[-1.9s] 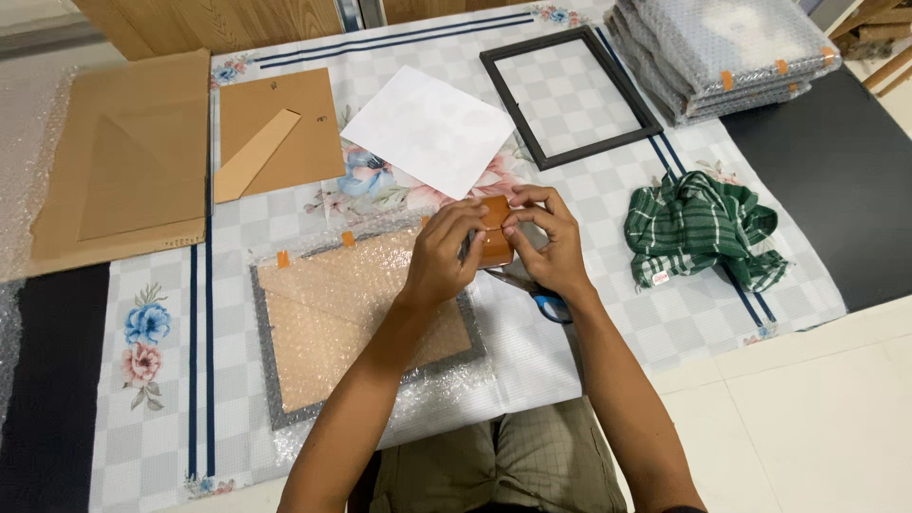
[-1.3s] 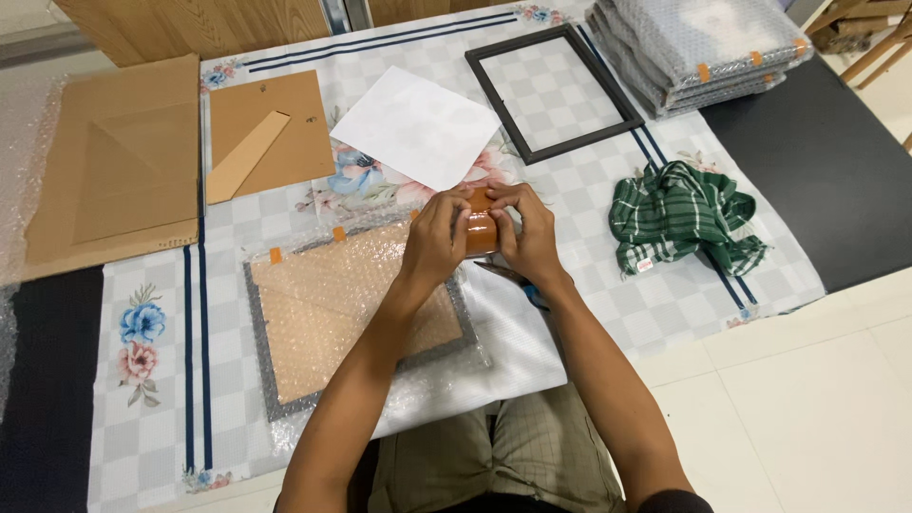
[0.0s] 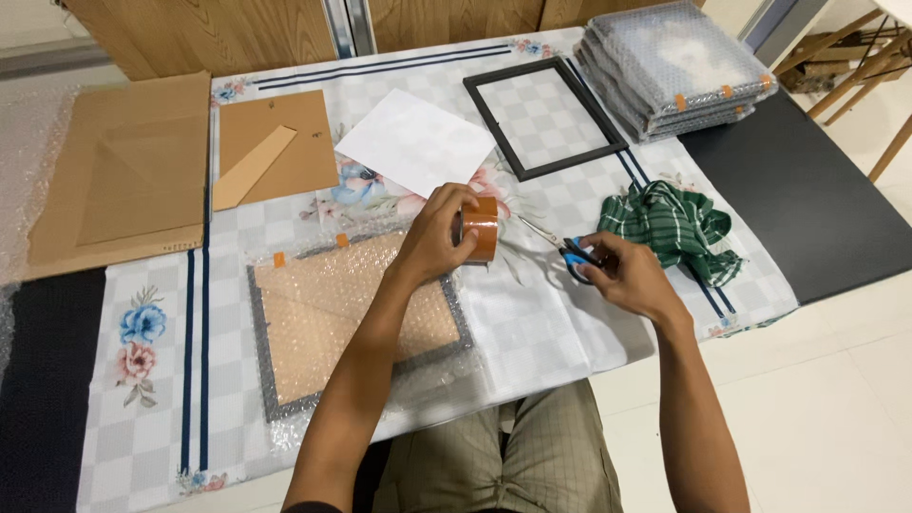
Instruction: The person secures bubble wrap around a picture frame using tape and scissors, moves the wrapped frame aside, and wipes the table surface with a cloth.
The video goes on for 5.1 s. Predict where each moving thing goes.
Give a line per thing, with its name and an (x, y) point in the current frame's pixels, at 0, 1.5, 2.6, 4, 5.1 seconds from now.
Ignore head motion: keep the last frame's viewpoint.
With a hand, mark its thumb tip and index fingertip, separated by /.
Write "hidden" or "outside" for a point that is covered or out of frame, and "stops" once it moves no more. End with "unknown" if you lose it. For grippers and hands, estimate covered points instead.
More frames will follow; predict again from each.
blue-handled scissors: (567, 249) (520, 211) (515, 207) (511, 206) (491, 219)
left hand: (475, 234)/(476, 208) (466, 225)/(477, 212) (472, 236)/(477, 210) (472, 233)/(478, 209) (464, 213)/(454, 185)
right hand: (584, 274)/(577, 247) (544, 239)/(537, 207) (541, 234)/(535, 203) (536, 229)/(528, 200) (493, 243)/(508, 222)

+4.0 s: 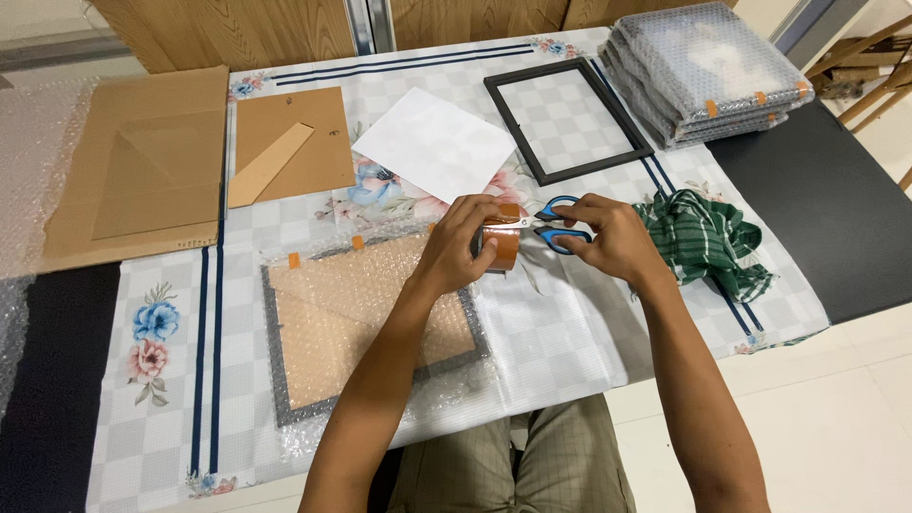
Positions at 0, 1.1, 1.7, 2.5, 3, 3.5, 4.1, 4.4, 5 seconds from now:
brown tape roll: (499, 237) (498, 235) (539, 229) (528, 220) stops
blue-handled scissors: (544, 224) (526, 231) (537, 234) (541, 208) (525, 203) (548, 284) (551, 273) (543, 266) (541, 264)
left hand: (493, 243)/(500, 218) (485, 221)/(476, 192) (468, 216)/(473, 220) (495, 232)/(501, 229) (489, 239)/(494, 224) (494, 236)/(498, 237) stops
right hand: (559, 240)/(552, 210) (513, 253)/(530, 231) (530, 249)/(542, 227) (536, 227)/(557, 208) (524, 229)/(552, 211) (539, 290)/(550, 293) (537, 282)/(558, 295) (530, 277)/(551, 287) (527, 275)/(548, 286)

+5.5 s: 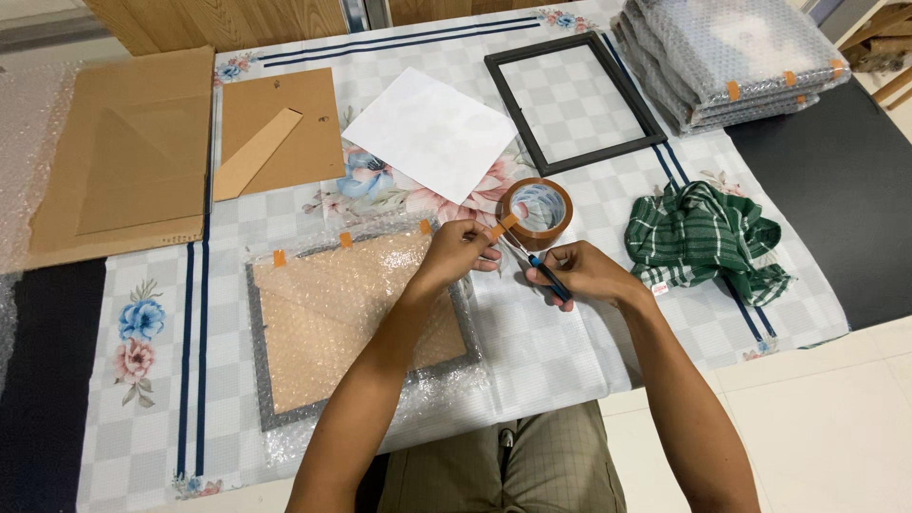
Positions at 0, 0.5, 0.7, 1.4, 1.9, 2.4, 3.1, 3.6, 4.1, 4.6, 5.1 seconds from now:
blue-handled scissors: (537, 264) (538, 264) (537, 264) (538, 264) (531, 274) (540, 299) stops
small piece of brown tape: hidden hidden hidden hidden (507, 225) (541, 238) (433, 378) (449, 370) (441, 359) (439, 368) (423, 362)
left hand: (487, 235)/(493, 237) (487, 236)/(492, 237) (487, 235)/(493, 237) (488, 235)/(494, 236) (498, 228)/(505, 227) (464, 250)/(468, 202) (443, 397)/(438, 391) (439, 395)/(435, 388) (454, 420)/(439, 379) (439, 397)/(431, 386) (438, 391)/(431, 380)
right hand: (523, 278)/(545, 287) (524, 278)/(546, 288) (524, 278)/(546, 288) (528, 280)/(548, 288) (550, 287)/(561, 287) (537, 237)/(534, 235) (453, 406)/(440, 375) (467, 420)/(449, 380) (467, 392)/(445, 367) (452, 415)/(439, 379) (435, 424)/(425, 373)

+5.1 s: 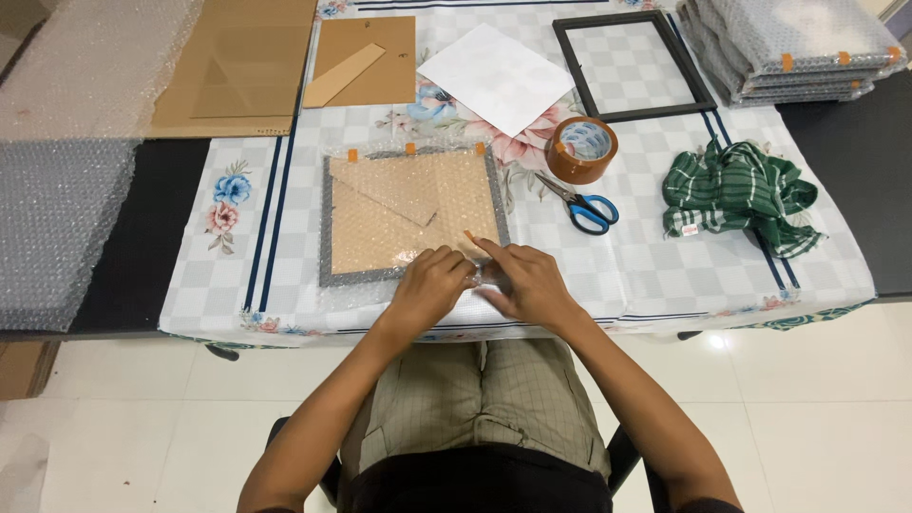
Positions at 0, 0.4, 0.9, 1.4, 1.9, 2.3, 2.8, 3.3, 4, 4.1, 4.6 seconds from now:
brown tape roll: (581, 150) (581, 150) (581, 150) (581, 150) (581, 150) (581, 150) (581, 150) (581, 150) (572, 149) (566, 149) (557, 155)
small piece of brown tape: (470, 237) (476, 222) hidden hidden hidden hidden hidden hidden (478, 256) stops
left hand: (475, 280)/(470, 272) (466, 270)/(464, 268) (461, 259)/(460, 258) (459, 261)/(461, 246) (457, 260)/(460, 249) (460, 261)/(461, 252) (473, 257)/(476, 256) (544, 198)/(545, 179) (490, 185)/(504, 158) (433, 190)/(449, 167) (399, 276)/(390, 257)
right hand: (472, 294)/(471, 240) (479, 271)/(473, 223) (510, 264)/(499, 210) (477, 260)/(484, 257) (481, 260)/(484, 256) (479, 259)/(480, 262) (505, 241)/(503, 226) (565, 152)/(567, 147) (555, 148)/(557, 149) (544, 152)/(547, 153) (513, 171)/(522, 169)

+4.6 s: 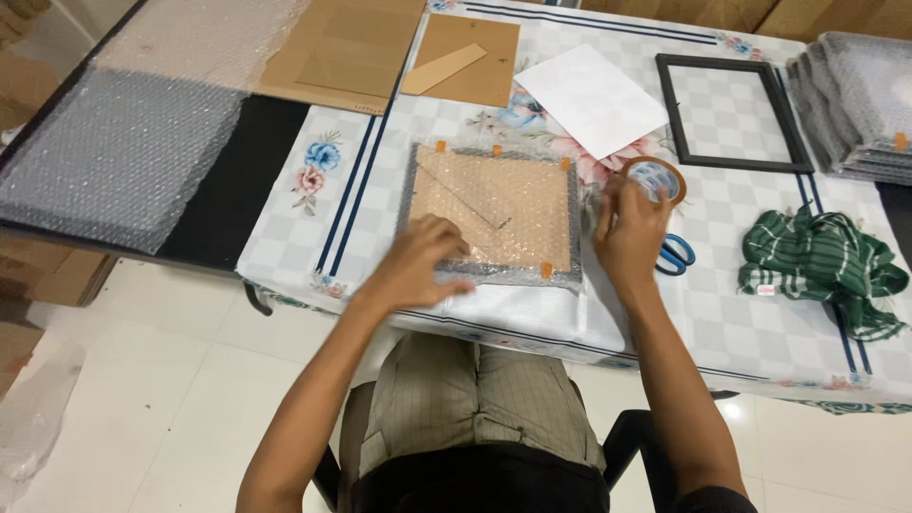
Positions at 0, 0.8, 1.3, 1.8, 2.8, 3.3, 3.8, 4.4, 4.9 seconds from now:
left hand: (473, 277)/(467, 256) (489, 284)/(479, 279) (484, 274)/(486, 268) (481, 268)/(481, 262) (476, 247)/(484, 243) (419, 142)/(419, 120) (429, 144)/(439, 139) (434, 149)/(437, 142) (440, 152)/(439, 143)
right hand: (601, 199)/(612, 198) (501, 281)/(500, 251) (502, 270)/(502, 270) (494, 269)/(496, 266) (485, 273)/(492, 261) (456, 147)/(449, 129) (444, 155)/(443, 152) (452, 171)/(437, 159) (509, 184)/(502, 157)

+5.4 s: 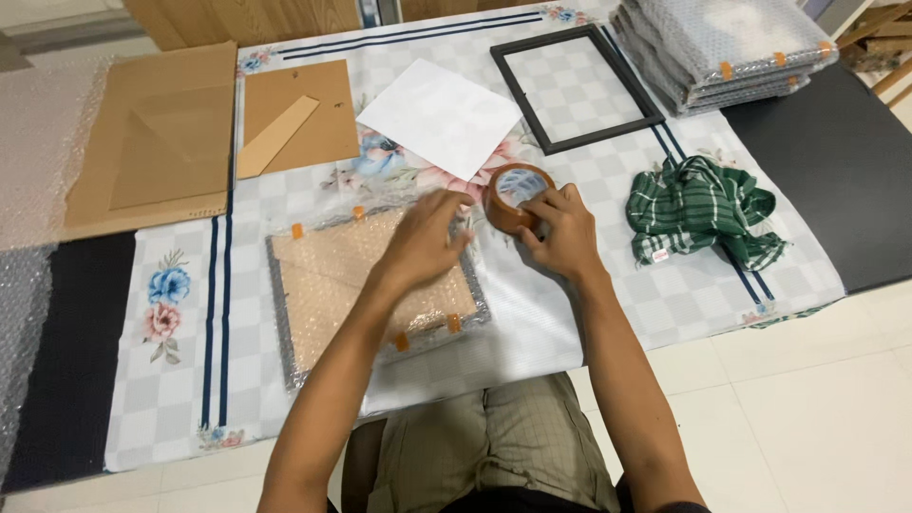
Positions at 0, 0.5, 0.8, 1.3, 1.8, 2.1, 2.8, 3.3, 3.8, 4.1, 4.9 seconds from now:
brown tape roll: (517, 198) (413, 186) (380, 192) (367, 203) (371, 216) (375, 208) (385, 206) stops
left hand: (459, 235)/(469, 210) (405, 184)/(399, 177) (330, 190)/(363, 169) (257, 207)/(337, 188) (343, 239)/(338, 178) (308, 224)/(332, 174) (385, 237)/(377, 215) (381, 230)/(373, 215) (386, 235)/(376, 221) (374, 221)/(374, 220) (378, 214)/(370, 214)
right hand: (520, 229)/(521, 209) (444, 205)/(437, 189) (398, 188)/(388, 187) (382, 244)/(372, 230) (413, 206)/(381, 200) (398, 247)/(381, 194) (396, 240)/(387, 181) (391, 228)/(397, 170) (397, 220)/(391, 215) (396, 212)/(399, 217) (385, 217)/(403, 216)

